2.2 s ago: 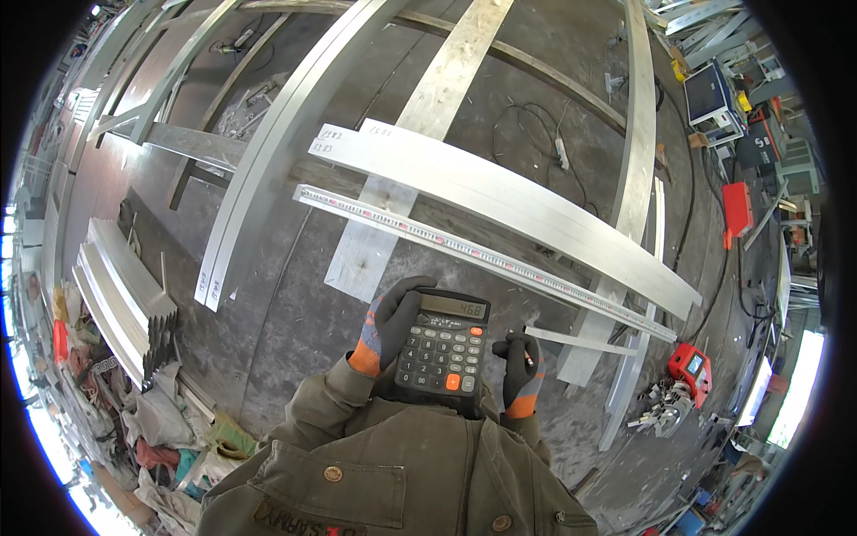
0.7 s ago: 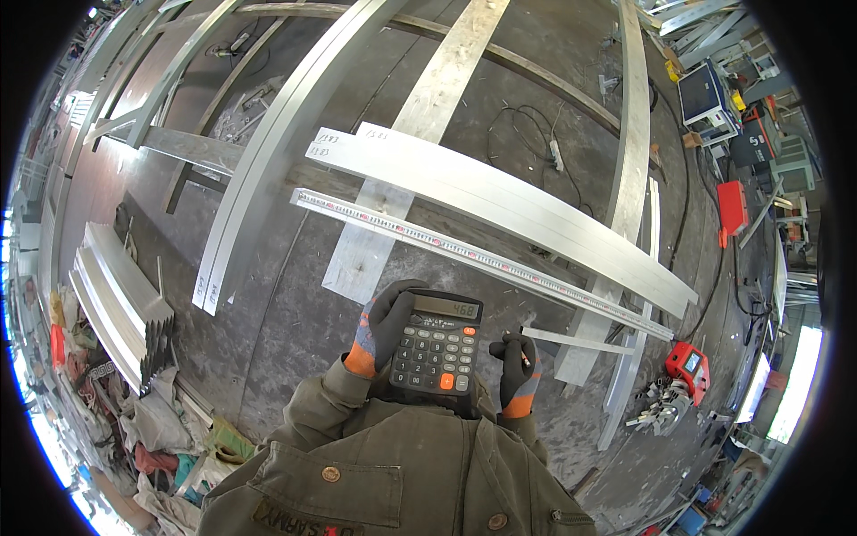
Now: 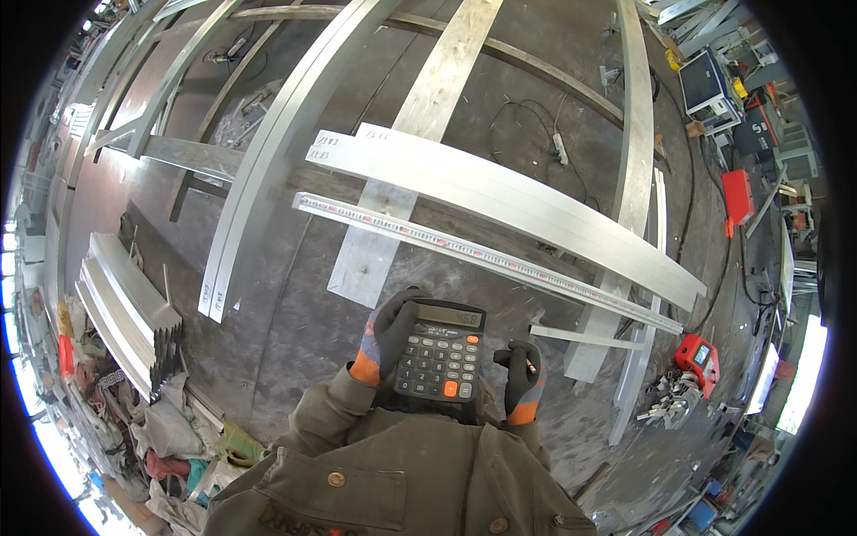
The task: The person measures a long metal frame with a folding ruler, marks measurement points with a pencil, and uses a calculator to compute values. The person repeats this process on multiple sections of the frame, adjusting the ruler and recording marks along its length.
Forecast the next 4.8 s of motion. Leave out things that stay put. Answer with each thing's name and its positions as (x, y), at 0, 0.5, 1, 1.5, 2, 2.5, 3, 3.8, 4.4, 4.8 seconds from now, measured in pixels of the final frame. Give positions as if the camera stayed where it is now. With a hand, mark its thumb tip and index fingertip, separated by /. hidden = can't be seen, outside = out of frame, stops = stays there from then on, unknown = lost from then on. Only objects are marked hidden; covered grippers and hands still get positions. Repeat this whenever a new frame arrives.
black desktop calculator: (441, 352) (430, 342) (446, 319) (449, 312) (448, 312) (448, 312) (448, 310) (450, 341) (461, 354) (514, 370)
wooden pencil: (530, 363) (515, 349) (496, 282) (483, 278) (482, 279) (481, 283) (487, 286) (524, 372) hidden hidden
left hand: (413, 306)/(427, 299) (420, 305)/(428, 302) (444, 295)/(440, 268) (441, 291)/(443, 258) (443, 293)/(443, 260) (444, 293)/(445, 259) (445, 291)/(445, 258) (435, 302)/(439, 301) (464, 309)/(463, 309) (517, 328)/(512, 329)
right hand: (518, 349)/(511, 346) (515, 342)/(502, 340) (493, 279)/(493, 273) (476, 273)/(480, 264) (474, 274)/(477, 265) (474, 277)/(477, 268) (481, 280)/(482, 271) (521, 357)/(515, 351) (624, 355)/(620, 356) (649, 323)/(639, 334)

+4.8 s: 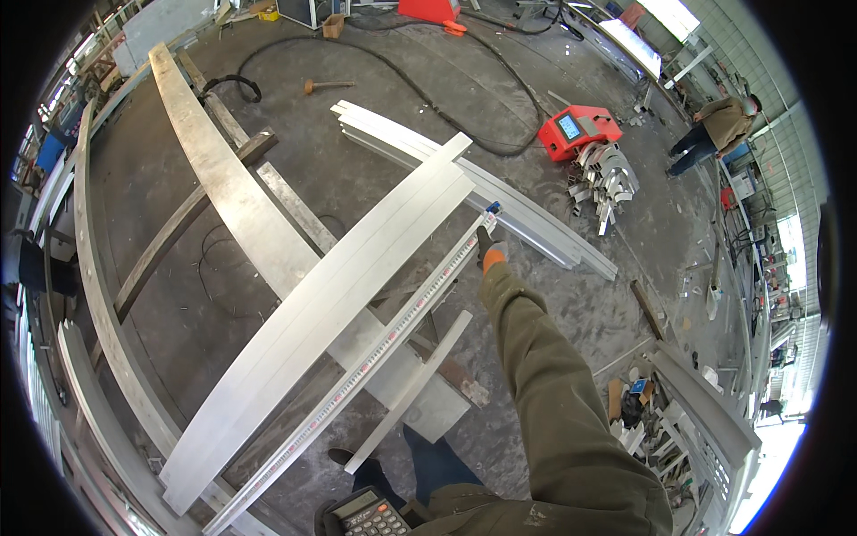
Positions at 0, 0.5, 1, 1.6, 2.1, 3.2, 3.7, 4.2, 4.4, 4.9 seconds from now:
black desktop calculator: (371, 519) (375, 509) (381, 521) outside (365, 530) (516, 332) (522, 308) (526, 297) (527, 292) (527, 280)
wooden pencil: hidden hidden hidden hidden hidden (539, 239) (480, 214) (478, 221) stops
tape measure with blue case and white blade: (366, 367) (366, 367) (366, 367) (366, 367) (366, 367) (366, 367) (352, 393) (365, 398) stops
left hand: (325, 506)/(334, 497) (330, 504)/(340, 495) (328, 512)/(334, 501) outside (315, 527)/(328, 517) (490, 314)/(470, 296) (499, 302)/(485, 295) (504, 294)/(485, 296) (501, 288)/(496, 295) (502, 279)/(468, 275)
right hand: (475, 228)/(485, 241) (475, 225)/(475, 233) (509, 254)/(504, 262) (413, 458)/(410, 454) (483, 425)/(471, 427) (532, 255)/(529, 247) (493, 236)/(474, 224) (498, 234)/(481, 233) stops

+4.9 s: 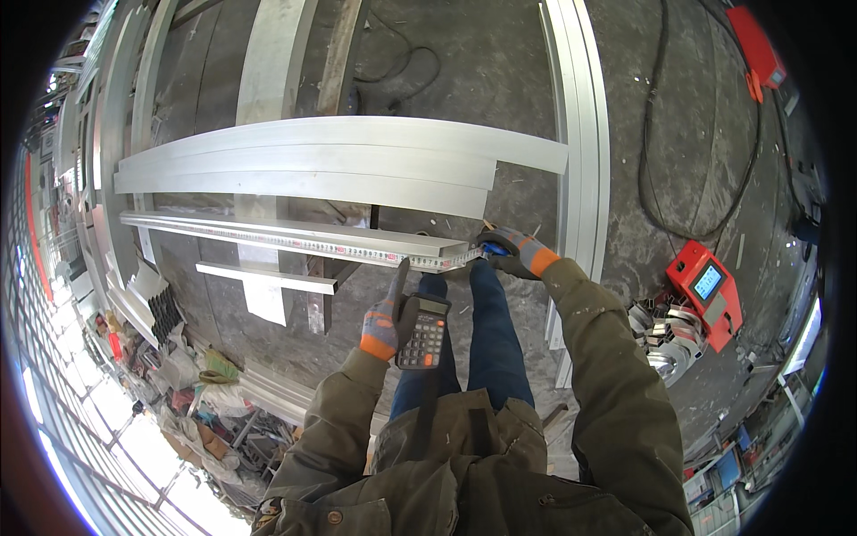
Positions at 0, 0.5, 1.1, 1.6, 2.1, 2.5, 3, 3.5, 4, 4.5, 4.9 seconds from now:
black desktop calculator: (423, 334) (432, 357) (347, 443) (282, 470) (232, 446) (192, 417) (154, 381) (140, 349) (137, 326) (143, 319) (150, 300)
wooden pencil: (494, 229) (515, 263) (539, 306) (300, 428) (225, 428) (184, 407) (158, 379) (153, 346) (159, 316) (186, 315) (179, 302)
tape measure with blue case and white blade: (248, 237) (252, 227) (178, 219) stops
left hand: (413, 304)/(398, 262) (409, 331)/(395, 300) (305, 433)/(314, 423) (260, 464)/(262, 455) (221, 446)/(222, 436) (185, 416)/(186, 407) (143, 373)/(147, 366) (127, 334)/(131, 327) (123, 308)/(129, 302) (132, 299)/(139, 295) (143, 280)/(150, 276)
right hand: (488, 262)/(480, 240) (497, 262)/(489, 228) (516, 303)/(520, 296) (290, 424)/(292, 419) (228, 433)/(225, 423) (194, 419)/(182, 399) (162, 386)/(153, 367) (151, 341)/(152, 332) (154, 309)/(157, 300) (180, 306)/(185, 298) (175, 298)/(182, 293)

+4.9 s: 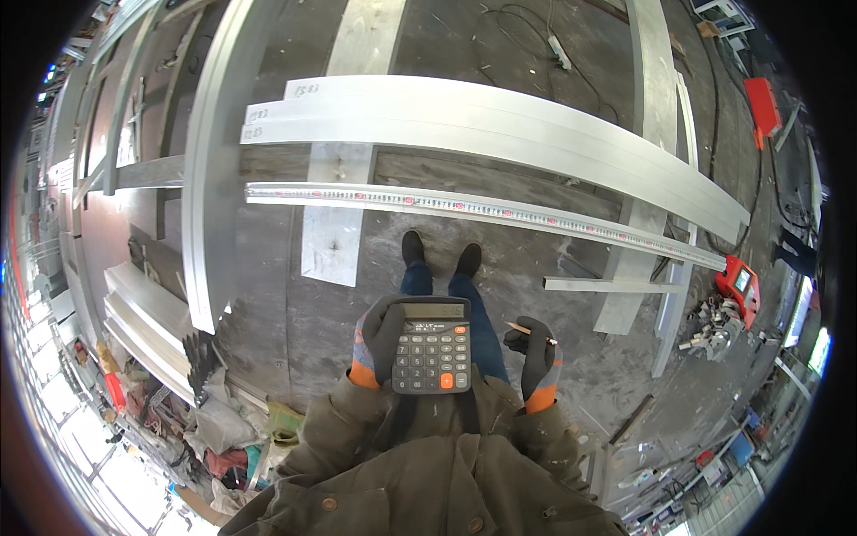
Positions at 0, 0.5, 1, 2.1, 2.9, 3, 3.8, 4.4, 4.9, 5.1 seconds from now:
black desktop calculator: (431, 346) (458, 291) (464, 286) (462, 286) (471, 296) (472, 297) (494, 304) (511, 327) (494, 320) (498, 304)
wooden pencil: (532, 332) (521, 255) (502, 243) (501, 241) (542, 326) (533, 327) (555, 329) (581, 320) (550, 319) (549, 307)
left hand: (401, 308)/(410, 300) (452, 262)/(446, 225) (458, 262)/(452, 224) (460, 261)/(458, 241) (448, 260)/(457, 257) (448, 260)/(459, 258) (470, 266)/(478, 263) (480, 292)/(490, 290) (465, 290)/(475, 288) (472, 274)/(486, 277)
right hand: (538, 327)/(519, 321) (513, 248)/(516, 239) (494, 235)/(495, 224) (492, 234)/(492, 222) (532, 309)/(525, 301) (525, 316)/(519, 307) (564, 329)/(550, 320) (584, 317)/(574, 312) (542, 308)/(537, 294) (540, 299)/(540, 284)

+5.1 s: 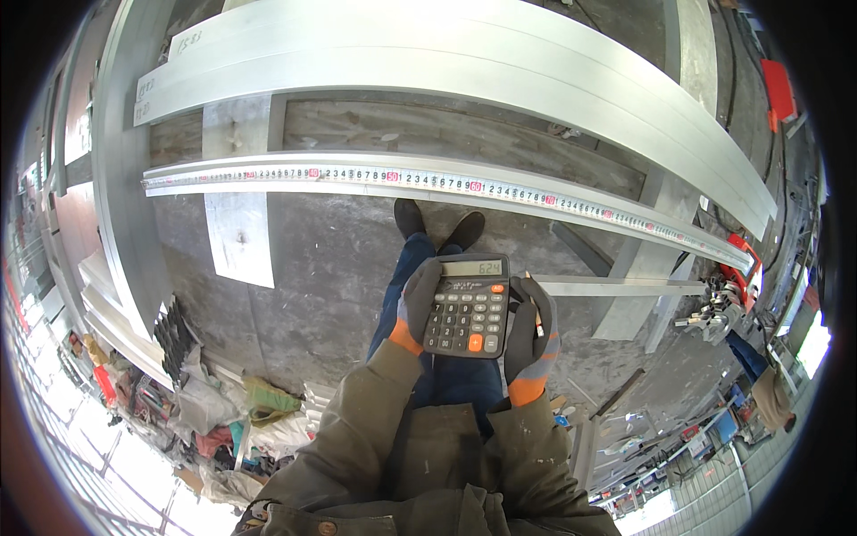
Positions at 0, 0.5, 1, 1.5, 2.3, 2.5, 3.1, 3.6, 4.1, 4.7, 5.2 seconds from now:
black desktop calculator: (467, 308) (455, 289) (451, 312) (475, 295) (471, 299) (471, 298) (473, 299) (481, 298) (486, 302) stops
wooden pencil: (537, 319) (538, 293) (574, 283) (561, 232) (519, 243) (519, 243) (520, 245) (563, 302) (541, 345) (574, 339) (593, 333)
left hand: (432, 263)/(454, 266) (426, 233)/(438, 246) (442, 273)/(446, 244) (464, 256)/(457, 195) (462, 262)/(451, 204) (467, 262)/(457, 204) (469, 261)/(458, 204) (467, 262)/(453, 201) (452, 254)/(442, 198) stops
right hand: (525, 307)/(527, 284) (520, 281)/(519, 265) (578, 269)/(561, 257) (551, 221)/(552, 205) (509, 234)/(512, 217) (510, 234)/(512, 216) (510, 233)/(512, 218) (546, 297)/(544, 282) (517, 351)/(529, 332) (552, 343)/(561, 326) (582, 329)/(581, 319)

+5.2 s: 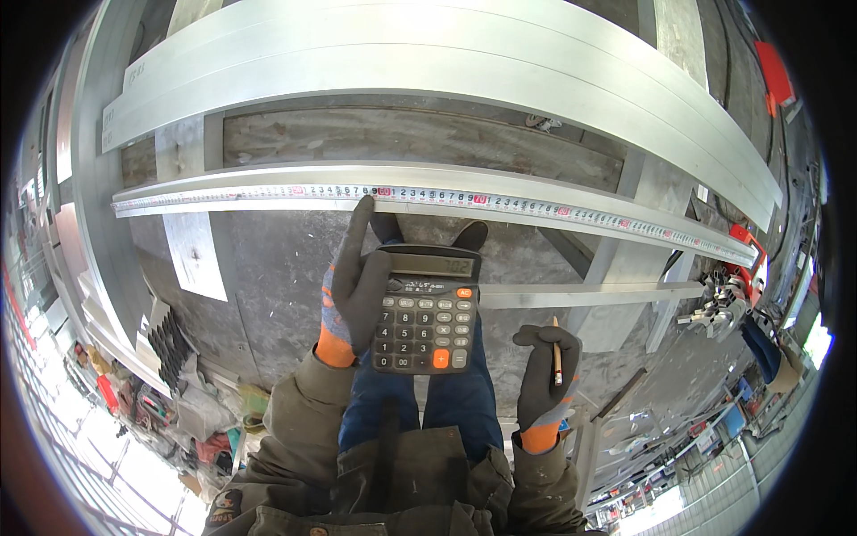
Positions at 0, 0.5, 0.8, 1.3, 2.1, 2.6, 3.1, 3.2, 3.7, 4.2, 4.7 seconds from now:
black desktop calculator: (426, 311) (438, 314) (462, 321) (457, 328) (460, 329) (476, 323) (479, 322) (479, 321) (481, 319) (482, 322) (518, 326)
wooden pencil: (557, 351) (576, 331) (552, 287) (513, 250) (511, 246) (575, 340) (546, 367) (558, 364) (580, 347) (600, 313) (594, 259)
left hand: (378, 262)/(365, 202) (402, 264)/(391, 203) (446, 268)/(444, 202) (443, 271)/(447, 208) (445, 272)/(446, 209) (444, 269)/(441, 207) (443, 264)/(433, 199) (442, 264)/(430, 200) (447, 264)/(432, 201) (458, 267)/(452, 205) (498, 276)/(493, 212)
right hand: (543, 346)/(542, 335) (579, 328)/(564, 306) (545, 278)/(544, 255) (493, 245)/(504, 225) (496, 242)/(501, 223) (555, 328)/(550, 316) (518, 368)/(529, 356) (537, 362)/(542, 353) (567, 340)/(565, 329) (604, 307)/(586, 286) (590, 255)/(590, 238)

